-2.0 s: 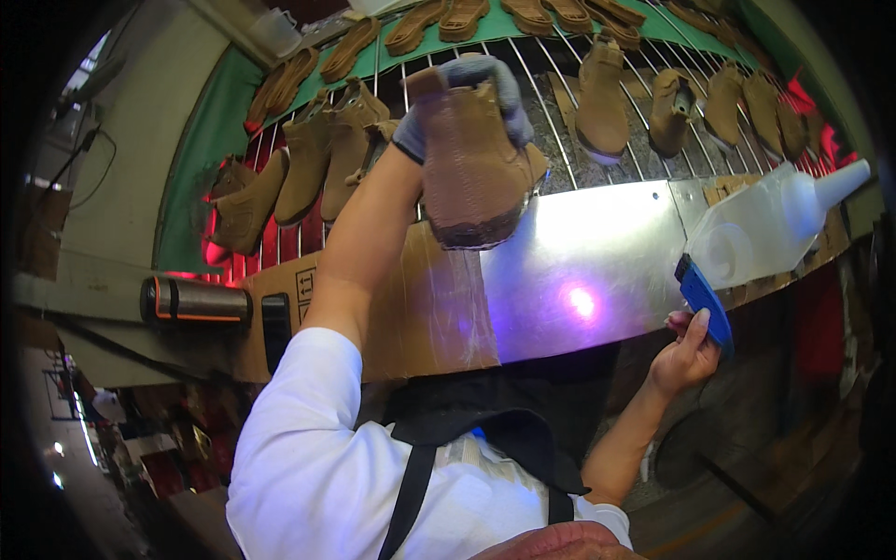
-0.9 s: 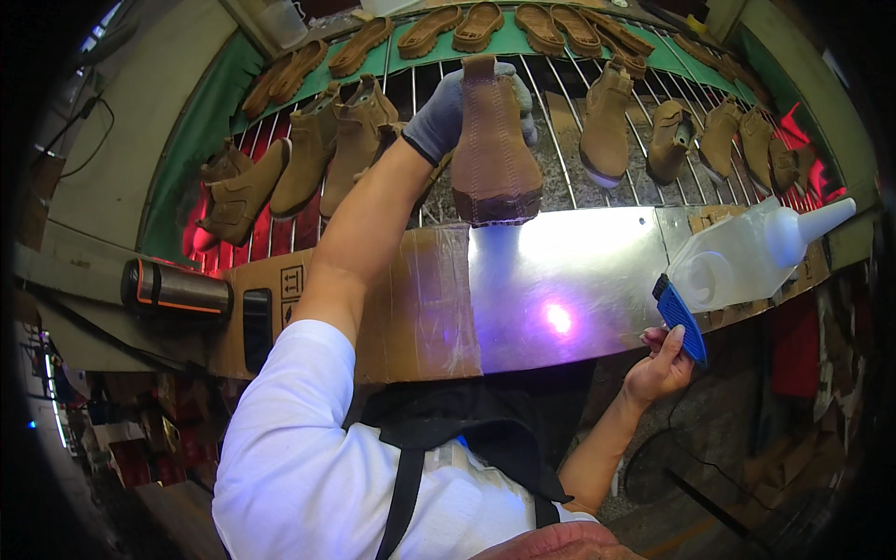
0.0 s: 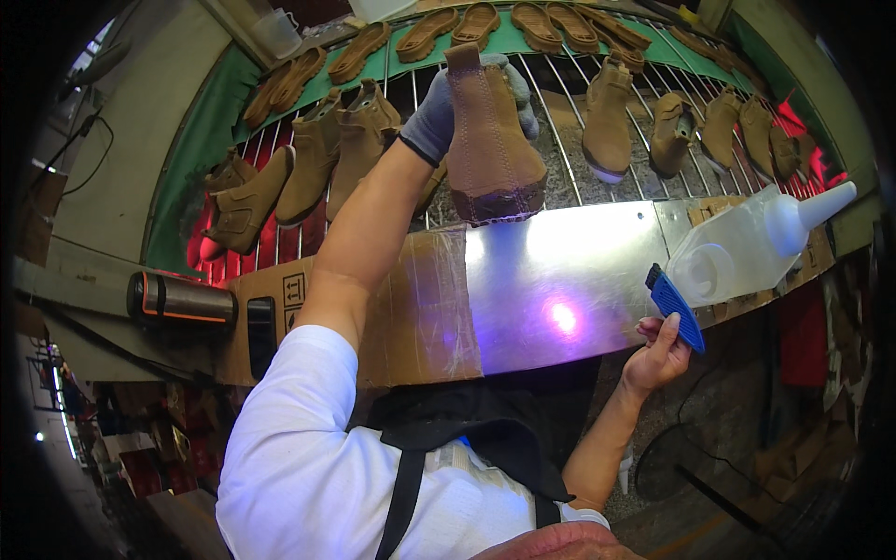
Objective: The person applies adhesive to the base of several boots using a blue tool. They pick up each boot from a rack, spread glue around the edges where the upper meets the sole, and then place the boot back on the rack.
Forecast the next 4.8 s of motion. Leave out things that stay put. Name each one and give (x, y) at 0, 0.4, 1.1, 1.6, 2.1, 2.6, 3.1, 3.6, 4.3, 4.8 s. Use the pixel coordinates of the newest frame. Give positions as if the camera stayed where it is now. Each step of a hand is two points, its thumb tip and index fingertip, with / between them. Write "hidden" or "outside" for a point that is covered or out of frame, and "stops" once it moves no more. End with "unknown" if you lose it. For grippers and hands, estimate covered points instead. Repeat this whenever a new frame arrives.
tan suede ankle boot: (493, 143) (504, 154) (551, 87) (522, 108) (542, 138) (565, 129) stops
tan suede ankle boot: (430, 182) (430, 182) (430, 182) (430, 182) (430, 182) (430, 182) (430, 182) (446, 156) (481, 151) (489, 200)
blue glue brush: (676, 308) (678, 309) (670, 297) (655, 297) (653, 305) (658, 298) (670, 293) (665, 293) (666, 295) (678, 305)
left hand: (485, 60)/(517, 88) (516, 64)/(535, 98) (487, 35)/(509, 34) (501, 76)/(490, 61) (581, 85)/(534, 66) (581, 109)/(556, 79) (566, 319)/(576, 293) (492, 127)/(471, 107) (444, 90)/(499, 98) (436, 150)/(494, 141)
right hand: (678, 317)/(671, 307) (680, 318)/(675, 308) (668, 303)/(662, 294) (655, 307)/(651, 300) (652, 312)/(645, 307) (656, 305)/(651, 299) (676, 301)/(665, 290) (671, 300)/(662, 293) (666, 298)/(655, 296) (683, 314)/(675, 304)

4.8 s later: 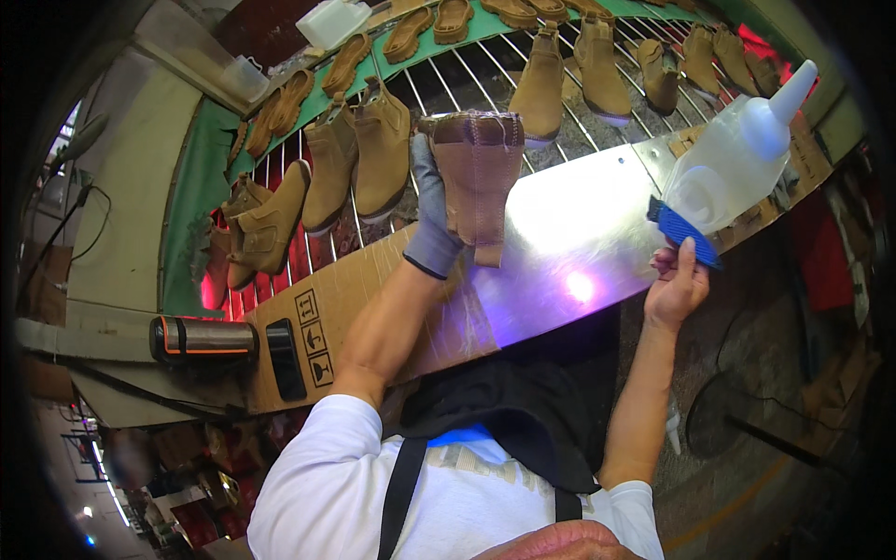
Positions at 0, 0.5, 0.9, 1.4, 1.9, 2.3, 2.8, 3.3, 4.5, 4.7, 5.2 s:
tan suede ankle boot: (476, 175) (478, 139) (521, 222) (507, 260) (504, 260) (503, 257) (489, 263) (492, 270) (487, 264) (474, 264) (492, 251)
blue glue brush: (685, 234) (749, 233) (726, 196) (708, 192) (739, 204) (728, 226) (636, 246) (634, 230) (590, 265) (595, 254) (586, 259)
left hand: (415, 138)/(465, 117) (483, 147)/(470, 111) (560, 253)/(565, 184) (497, 303)/(504, 240) (480, 287)/(492, 243) (446, 270)/(461, 248) (443, 276)/(452, 243) (444, 284)/(455, 249) (436, 277)/(447, 247) (437, 283)/(445, 250) (440, 267)/(454, 241)
right hand: (691, 241)/(682, 234) (751, 235)/(748, 234) (726, 200)/(731, 200) (709, 195)/(714, 193) (742, 203)/(740, 204) (738, 231)/(728, 227) (638, 253)/(633, 247) (639, 232)/(634, 228) (602, 267)/(608, 256) (594, 265)/(607, 248) (579, 277)/(607, 254)

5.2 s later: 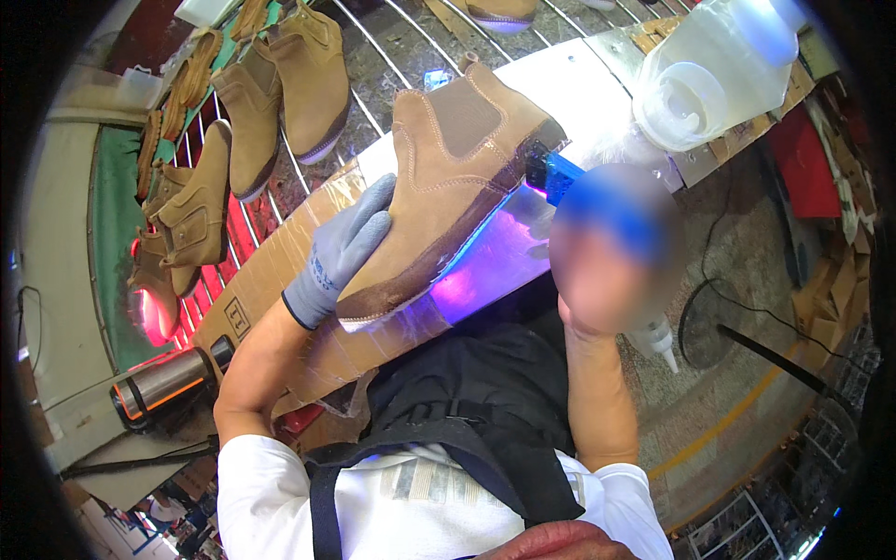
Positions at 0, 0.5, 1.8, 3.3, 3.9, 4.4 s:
tan suede ankle boot: (448, 189) (451, 193) (440, 217) (568, 105) (451, 201) (423, 224)
blue glue brush: (581, 189) (585, 220) (500, 352) (748, 113) (724, 218) (680, 225)
left hand: (381, 228)/(391, 191) (380, 234)/(384, 187) (380, 255)/(387, 211) (478, 162)/(471, 10) (335, 138)/(386, 66) (319, 146)/(357, 95)
right hand: (574, 214)/(610, 181) (581, 249)/(586, 224) (486, 363)/(500, 336) (718, 111)/(712, 124) (758, 234)/(730, 189) (711, 241)/(690, 189)

